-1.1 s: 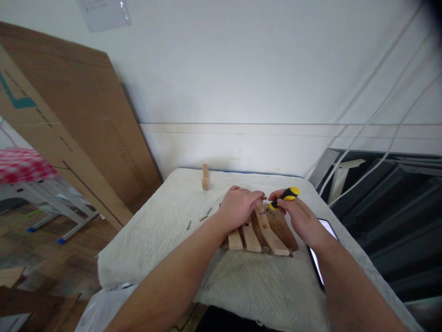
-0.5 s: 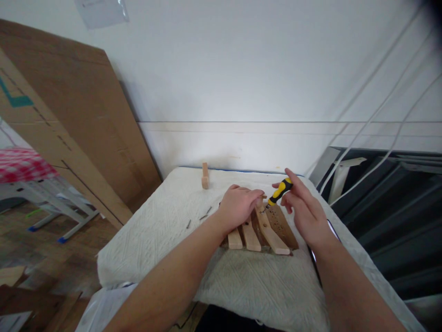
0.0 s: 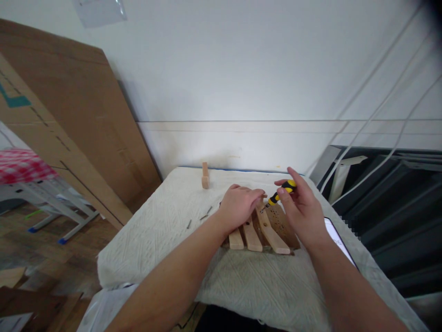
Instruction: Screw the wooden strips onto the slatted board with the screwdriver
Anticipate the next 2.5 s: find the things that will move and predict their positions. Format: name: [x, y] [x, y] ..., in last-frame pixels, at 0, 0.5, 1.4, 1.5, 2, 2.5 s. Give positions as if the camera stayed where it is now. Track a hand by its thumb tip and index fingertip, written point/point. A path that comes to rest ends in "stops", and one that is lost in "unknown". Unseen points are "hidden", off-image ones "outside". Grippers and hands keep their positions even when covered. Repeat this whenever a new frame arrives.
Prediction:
yellow and black screwdriver: [280, 194] [278, 192] [278, 192] [278, 192] [274, 191] [267, 189]
left hand: [261, 198]/[265, 195] [261, 199]/[264, 196] [263, 200]/[264, 197] [266, 202]/[265, 199] [279, 200]/[272, 188] [275, 194]/[270, 180]
right hand: [278, 191]/[283, 171] [277, 190]/[281, 177] [270, 194]/[273, 187] [268, 194]/[272, 189] [266, 199]/[264, 197] [266, 200]/[267, 195]

